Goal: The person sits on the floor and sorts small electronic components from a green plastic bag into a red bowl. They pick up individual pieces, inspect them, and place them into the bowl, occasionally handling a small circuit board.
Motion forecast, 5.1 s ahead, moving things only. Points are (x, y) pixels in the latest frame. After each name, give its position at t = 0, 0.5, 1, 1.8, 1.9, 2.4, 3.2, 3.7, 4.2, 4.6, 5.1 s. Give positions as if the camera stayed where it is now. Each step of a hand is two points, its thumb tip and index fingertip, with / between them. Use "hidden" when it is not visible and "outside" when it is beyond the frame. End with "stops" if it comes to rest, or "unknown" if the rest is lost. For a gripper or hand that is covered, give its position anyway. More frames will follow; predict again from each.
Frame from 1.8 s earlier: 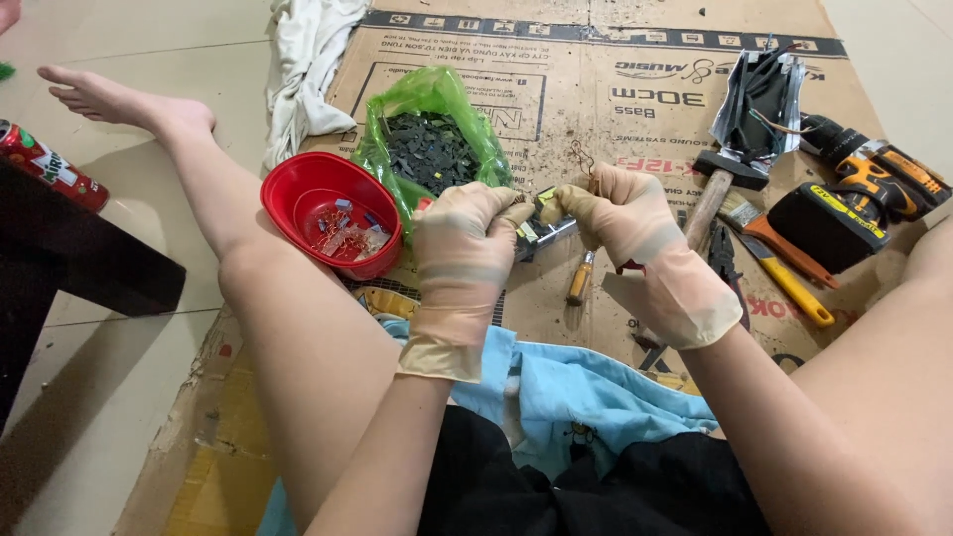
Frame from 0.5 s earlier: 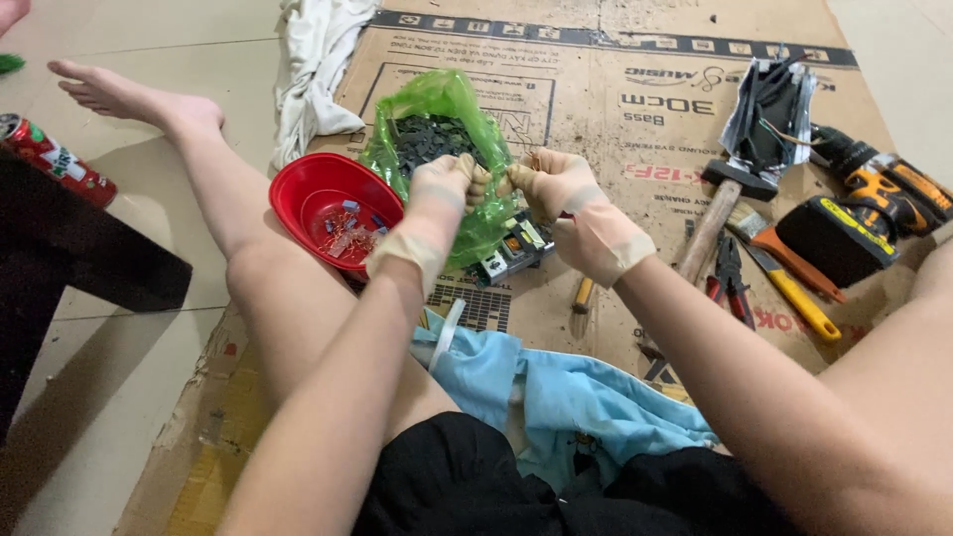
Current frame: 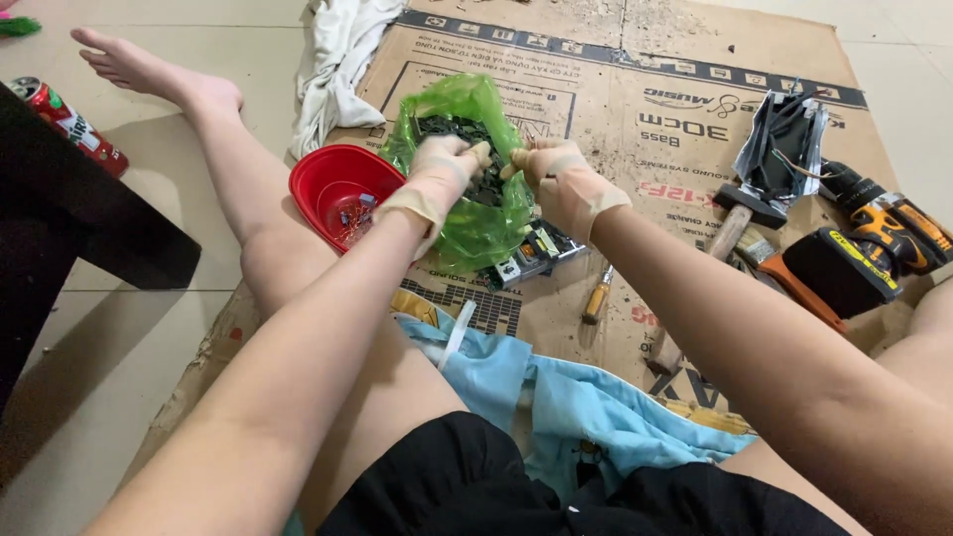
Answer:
small coil of thin copper wire: (503, 158) (499, 139) (501, 158) (509, 147) (510, 158) (487, 156) (496, 137) (480, 155) stops
left hand: (487, 145)/(481, 154) (465, 139)/(475, 156) (476, 132)/(471, 132) (459, 129)/(479, 140) (456, 139)/(475, 147) (479, 126)/(485, 141) (480, 147)/(491, 134) (472, 151)/(473, 152) (460, 135)/(458, 153) (477, 143)/(458, 155) (461, 141)/(461, 157)
right hand: (513, 153)/(506, 171) (499, 133)/(501, 150) (507, 148)/(498, 165) (513, 145)/(505, 155) (515, 160)/(511, 170) (506, 159)/(485, 171) (499, 123)/(513, 156) (482, 145)/(493, 168) (501, 176)/(507, 174) stops

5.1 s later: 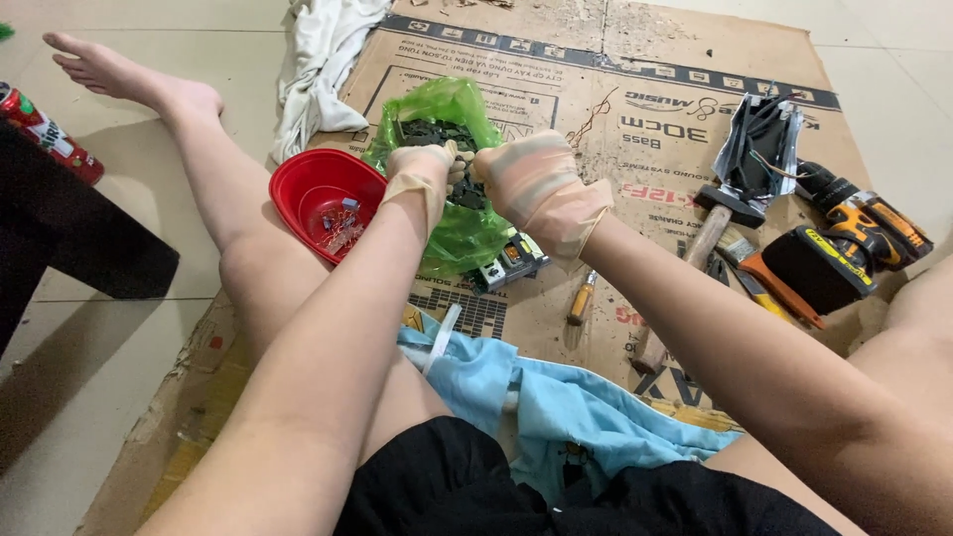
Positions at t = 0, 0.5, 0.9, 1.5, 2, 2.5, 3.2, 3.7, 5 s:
small coil of thin copper wire: (468, 159) (487, 151) (489, 143) (488, 151) (478, 164) (472, 157) (478, 150) (465, 154) (504, 172)
left hand: (449, 145)/(450, 160) (484, 148)/(479, 142) (479, 142)/(481, 134) (474, 148)/(477, 141) (471, 149)/(461, 157) (440, 151)/(453, 165) (467, 143)/(473, 145) (433, 137)/(457, 153) (489, 154)/(482, 174)
right hand: (495, 180)/(499, 176) (483, 163)/(491, 192) (494, 146)/(493, 166) (492, 154)/(490, 165) (499, 171)/(506, 183) (490, 170)/(490, 179) (481, 158)/(483, 172) (484, 178)/(485, 176) (511, 179)/(512, 195)

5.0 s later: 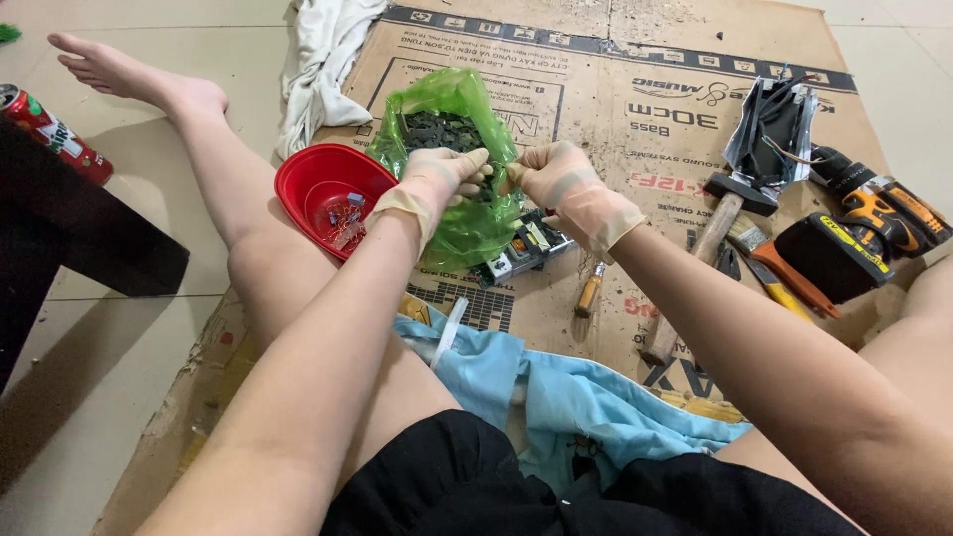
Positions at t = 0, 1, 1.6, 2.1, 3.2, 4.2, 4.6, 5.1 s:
small coil of thin copper wire: (503, 164) (516, 161) (554, 145) (494, 135) hidden (585, 185) (583, 213) (581, 228)
left hand: (488, 146)/(482, 166) (463, 152)/(452, 130) (529, 140)/(537, 149) (472, 131)/(478, 145) (553, 181)/(542, 169) (594, 153)/(581, 159) (604, 179)/(601, 187) (586, 229)/(575, 217)
right hand: (510, 171)/(511, 187) (523, 163)/(520, 180) (566, 143)/(560, 167) (508, 129)/(505, 142) (694, 97)/(667, 104) (580, 196)/(567, 208) (560, 229)/(554, 242) (578, 272)/(573, 267)

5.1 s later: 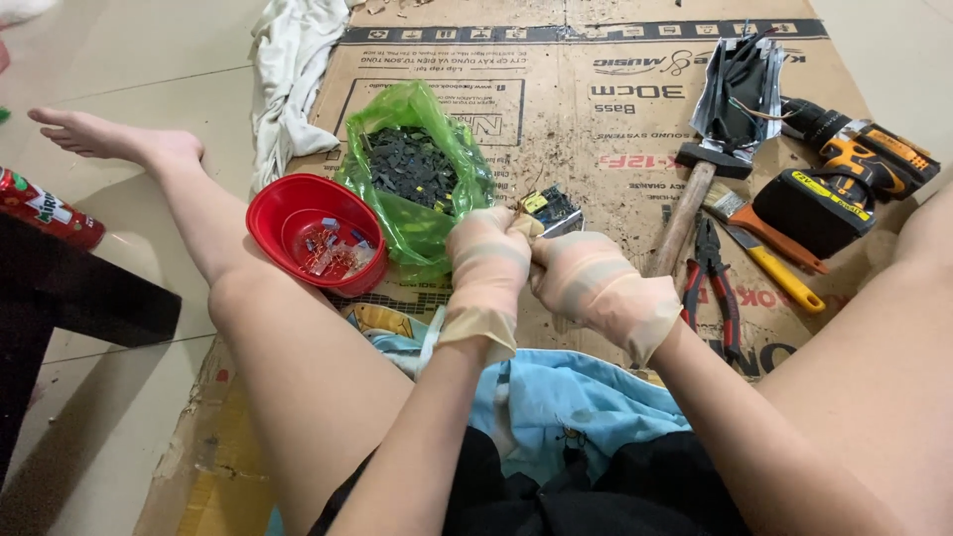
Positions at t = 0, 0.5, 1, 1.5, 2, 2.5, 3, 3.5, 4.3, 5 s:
small coil of thin copper wire: (529, 223) hidden hidden hidden (533, 280) (545, 293) (534, 300) (559, 295) (562, 285) (570, 265)
left hand: (532, 223)/(523, 212) (520, 259)/(500, 240) (523, 296)/(492, 252) (514, 293)/(505, 286) (526, 290)/(522, 280) (529, 282)/(526, 281) (516, 297)/(513, 294) (544, 302)/(543, 298) (553, 294)/(546, 291) (573, 267)/(578, 279)
right hand: (529, 269)/(529, 263) (539, 291)/(538, 271) (532, 318)/(518, 263) (537, 318)/(540, 295) (540, 304)/(541, 286) (546, 308)/(546, 310) (528, 303)/(543, 325) (545, 272)/(556, 296) (564, 264)/(561, 292) (581, 258)/(565, 275)

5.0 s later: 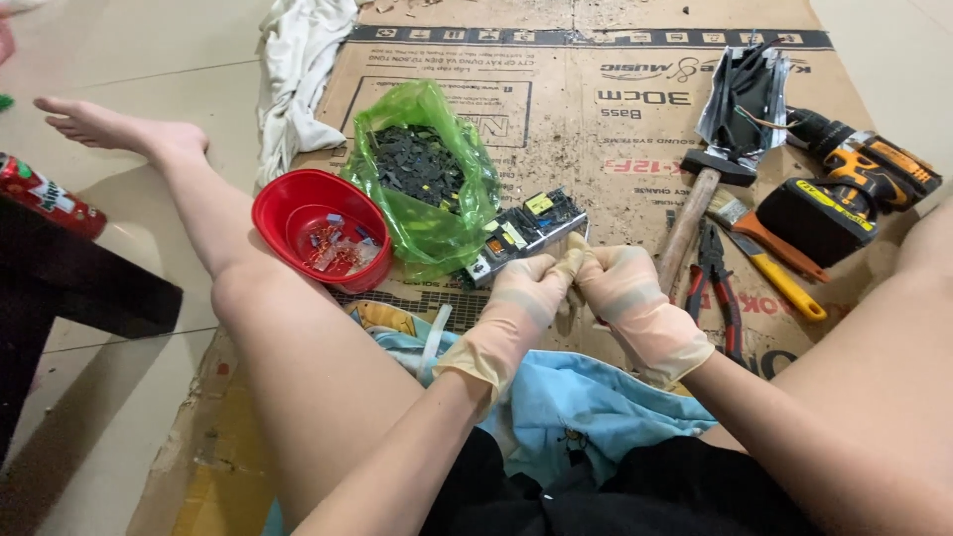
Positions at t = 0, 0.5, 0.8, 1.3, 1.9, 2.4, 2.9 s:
small coil of thin copper wire: (573, 270) (539, 266) (504, 274) (596, 276) (567, 281) (545, 285) hidden
left hand: (576, 271)/(581, 284) (528, 280)/(535, 290) (511, 256)/(506, 269) (604, 300)/(589, 284) (522, 275)/(512, 274) (569, 286)/(529, 258) (478, 261)/(501, 268)
right hand: (584, 263)/(568, 279) (549, 260)/(535, 263) (561, 170)/(572, 182) (612, 205)/(589, 246) (644, 209)/(654, 241) (559, 247)/(529, 272) (549, 261)/(542, 268)

